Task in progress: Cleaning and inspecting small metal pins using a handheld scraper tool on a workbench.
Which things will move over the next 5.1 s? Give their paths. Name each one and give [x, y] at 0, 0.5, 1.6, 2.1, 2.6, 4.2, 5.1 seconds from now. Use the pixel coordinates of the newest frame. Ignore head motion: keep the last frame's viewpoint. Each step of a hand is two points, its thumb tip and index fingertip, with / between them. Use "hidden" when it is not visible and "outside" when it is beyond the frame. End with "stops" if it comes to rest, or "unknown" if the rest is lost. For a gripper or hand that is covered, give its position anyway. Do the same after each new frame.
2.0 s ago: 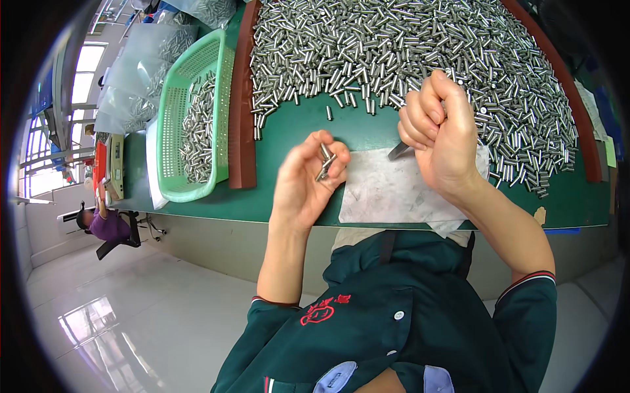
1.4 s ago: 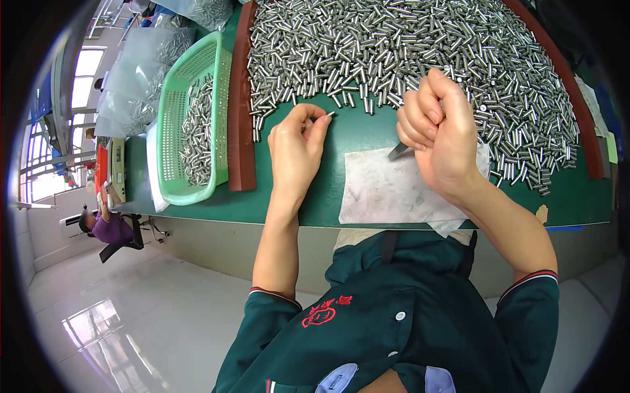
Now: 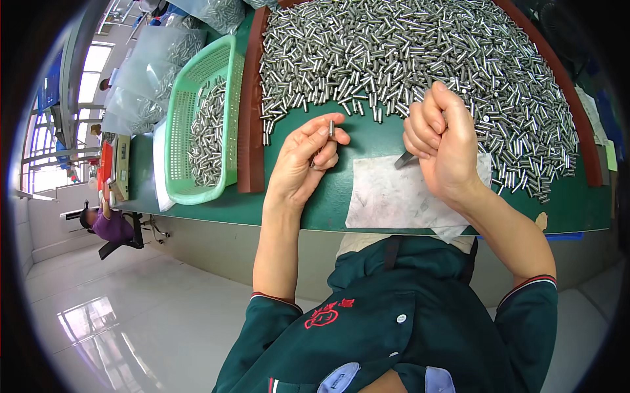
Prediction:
small metal pin: hidden hidden [339, 110] [343, 115] [347, 121] [374, 177] [375, 178]
left hand: [323, 127]/[338, 120] [330, 113]/[334, 120] [335, 113]/[343, 108] [339, 120]/[342, 111] [344, 123]/[349, 116] [367, 183]/[362, 184] [367, 184]/[363, 185]

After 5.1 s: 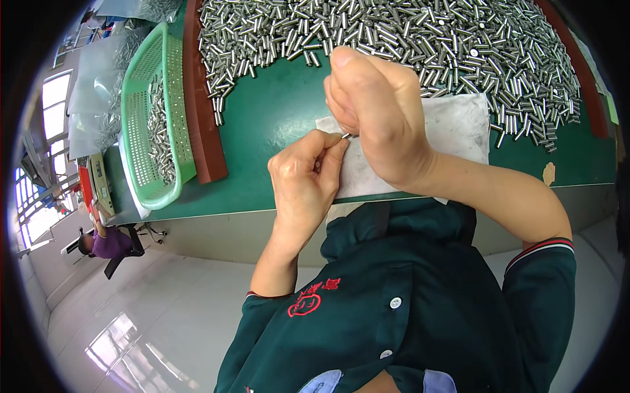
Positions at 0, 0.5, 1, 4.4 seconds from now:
small metal pin: [345, 137] [297, 111] [296, 101] hidden
left hand: [337, 145]/[332, 147] [286, 114]/[295, 107] [280, 100]/[302, 86] [262, 50]/[273, 49]
right hand: [344, 53]/[364, 111] [389, 14]/[409, 66] [383, 19]/[405, 69] [393, 14]/[410, 64]

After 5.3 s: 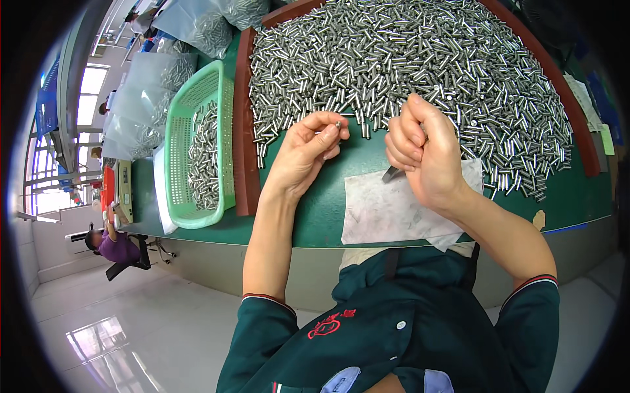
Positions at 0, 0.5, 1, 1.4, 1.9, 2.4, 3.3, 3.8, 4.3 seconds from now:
dark metal scraper blade: [392, 174] [392, 174] [393, 175] [391, 177] [392, 175] [391, 175] [388, 175] [378, 177] [377, 176]
small metal pin: [338, 125] [340, 127] [323, 123] hidden hidden hidden hidden hidden hidden
small metal pin: hidden hidden hidden hidden [335, 115] [338, 124] [362, 182] [366, 181] [367, 180]
left hand: [333, 126]/[339, 124] [337, 129]/[342, 123] [311, 113]/[319, 117] [339, 123]/[330, 120] [331, 122]/[333, 114] [338, 129]/[341, 121] [363, 189]/[357, 185] [360, 186]/[355, 184] [359, 186]/[355, 186]

